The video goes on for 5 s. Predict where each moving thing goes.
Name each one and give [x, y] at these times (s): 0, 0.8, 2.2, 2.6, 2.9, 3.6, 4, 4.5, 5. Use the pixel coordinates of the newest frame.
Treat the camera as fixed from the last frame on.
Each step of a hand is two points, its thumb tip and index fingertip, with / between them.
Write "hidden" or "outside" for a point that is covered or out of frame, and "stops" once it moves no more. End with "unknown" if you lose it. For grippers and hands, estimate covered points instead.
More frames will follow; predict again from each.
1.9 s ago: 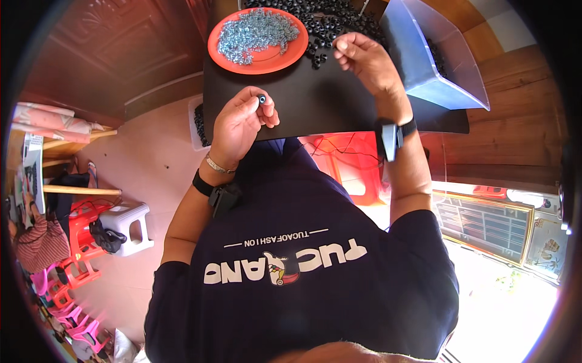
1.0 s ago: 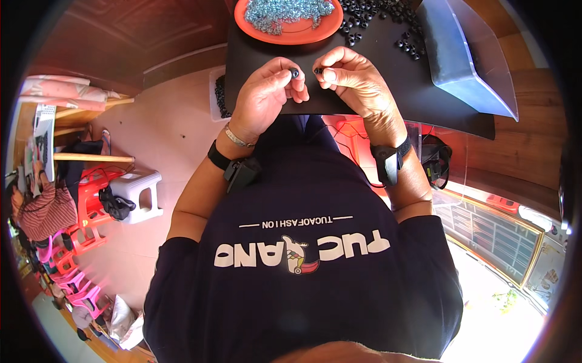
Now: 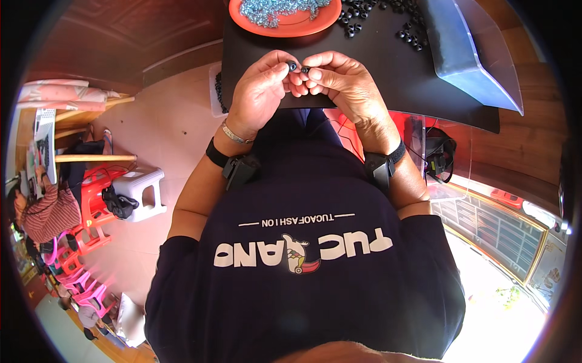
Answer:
black plastic cap: hidden hidden hidden hidden hidden hidden hidden [351, 26] [293, 63]
left hand: [279, 63]/[297, 65] [284, 65]/[299, 61] [292, 67]/[307, 55] [278, 61]/[295, 57] [282, 62]/[300, 56] [285, 64]/[299, 67] [285, 65]/[299, 66] [284, 64]/[299, 66] [285, 63]/[301, 59]
right hand: [315, 69]/[306, 63] [311, 68]/[305, 70] [312, 63]/[304, 49] [311, 58]/[300, 49] [294, 80]/[292, 58] [484, 31]/[490, 26] [409, 20]/[412, 18] [360, 27]/[353, 19] [300, 67]/[296, 58]

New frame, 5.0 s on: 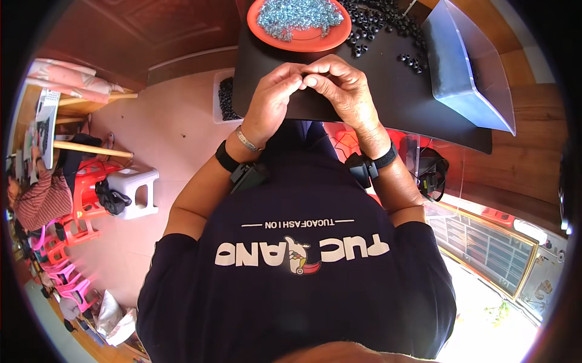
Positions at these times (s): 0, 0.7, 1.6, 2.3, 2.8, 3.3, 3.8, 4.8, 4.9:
black plastic cap: [303, 76] [290, 77] [300, 74] [303, 73] [302, 72] [301, 72] [300, 72] [293, 73] [294, 73]
small silver metal insert: hidden hidden hidden hidden [299, 25] [307, 69] [303, 71] [295, 75] [295, 75]
left hand: [295, 76]/[311, 74] [284, 79]/[302, 70] [291, 74]/[305, 71] [296, 73]/[308, 71] [294, 72]/[308, 70] [292, 70]/[305, 68] [290, 72]/[305, 68] [287, 74]/[297, 77] [288, 74]/[298, 77]
right hand: [309, 81]/[306, 72] [296, 82]/[295, 69] [314, 29]/[310, 24] [308, 27]/[307, 26] [310, 28]/[307, 24] [314, 65]/[310, 59] [305, 77]/[305, 69] [406, 49]/[405, 42] [410, 52]/[405, 45]

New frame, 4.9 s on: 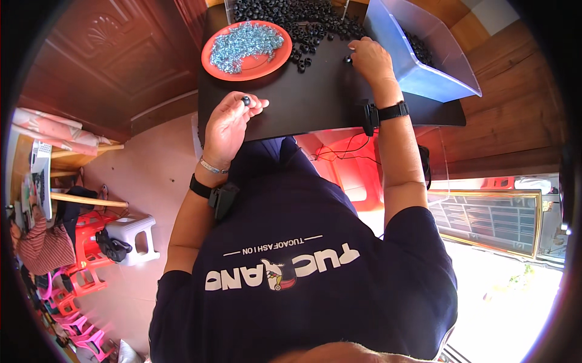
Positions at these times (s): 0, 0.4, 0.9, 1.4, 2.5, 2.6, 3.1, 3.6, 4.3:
black plastic cap: [246, 101] [248, 102] [250, 102] [252, 104] [259, 105] [259, 106] [268, 111] [270, 114] [272, 114]
small black plastic piece: hidden hidden hidden [299, 65] [267, 104] [267, 104] [272, 107] [276, 113] [278, 113]
small silver metal insert: [247, 102] [249, 103] [251, 103] [254, 105] [259, 104] [260, 105] hidden hidden hidden
left hand: [241, 103]/[250, 103] [242, 103]/[252, 104] [244, 102]/[254, 103] [245, 104]/[258, 105] [253, 108]/[260, 105] [254, 108]/[261, 106] [264, 115]/[266, 111] [269, 118]/[269, 115] [269, 118]/[269, 117]
right hand: [356, 52]/[350, 47] [345, 56]/[339, 52] [341, 38]/[340, 34] [308, 59]/[299, 60] [275, 99]/[266, 100] [275, 100]/[267, 100] [278, 102]/[273, 106] [281, 107]/[278, 110] [283, 105]/[278, 109]

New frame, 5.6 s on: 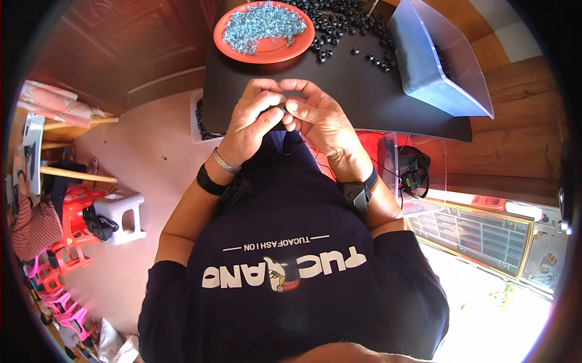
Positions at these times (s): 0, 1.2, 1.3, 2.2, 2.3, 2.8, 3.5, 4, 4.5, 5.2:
black plastic cap: [282, 108] [304, 82] [358, 50] hidden hidden hidden hidden hidden hidden hidden
black plastic cap: hidden hidden hidden hidden hidden hidden [298, 62] [268, 89] [269, 89] [263, 84]
left hand: [280, 109]/[285, 106] [274, 100]/[277, 109] [277, 101]/[278, 110] [281, 101]/[282, 107] [282, 102]/[282, 107] [280, 101]/[281, 109] [269, 92]/[281, 95] [257, 86]/[273, 84] [260, 87]/[275, 85] [255, 84]/[269, 85]
right hand: [292, 100]/[284, 87] [308, 89]/[310, 77] [363, 58]/[369, 48] [335, 36]/[337, 35] [339, 39]/[338, 37] [343, 41]/[341, 37] [306, 65]/[301, 54] [274, 102]/[269, 77] [271, 100]/[269, 81] [281, 44]/[284, 40]

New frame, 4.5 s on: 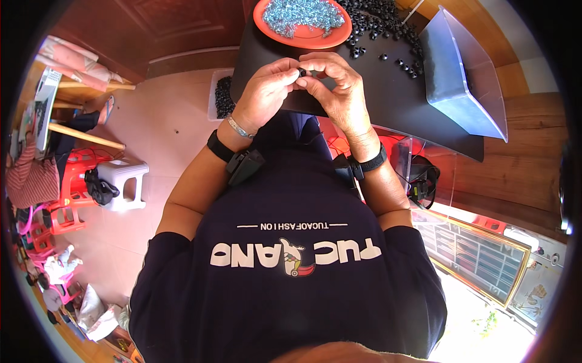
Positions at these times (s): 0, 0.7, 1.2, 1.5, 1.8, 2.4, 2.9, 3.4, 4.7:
small silver metal insert: hidden hidden hidden hidden [310, 26] [303, 70] [300, 72] [298, 73] [300, 68]
right hand: [301, 83]/[303, 64] [316, 34]/[318, 30] [314, 27]/[315, 28] [304, 26]/[307, 26] [313, 28]/[316, 28] [313, 73]/[316, 72] [313, 77]/[319, 75] [301, 66]/[305, 70] [373, 35]/[378, 34]

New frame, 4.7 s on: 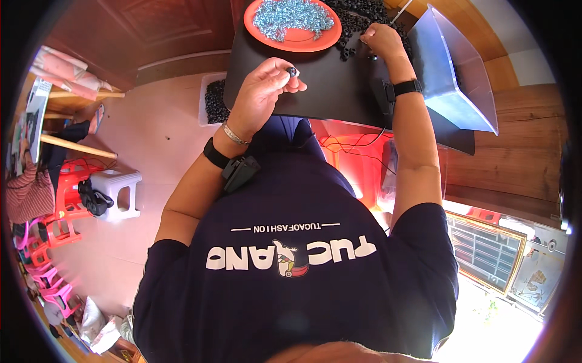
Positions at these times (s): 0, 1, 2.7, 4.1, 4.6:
black plastic cap: [292, 72] [297, 75] [301, 83] [300, 81] [309, 75]
small black plastic piece: [362, 34] [327, 65] [307, 83] hidden hidden
left hand: [284, 73]/[294, 71] [289, 75]/[298, 73] [299, 84]/[302, 81] [292, 80]/[303, 81] [289, 77]/[302, 80]
right hand: [363, 37]/[368, 35] [337, 62]/[326, 59] [313, 77]/[303, 74] [315, 77]/[299, 70] [316, 80]/[318, 63]

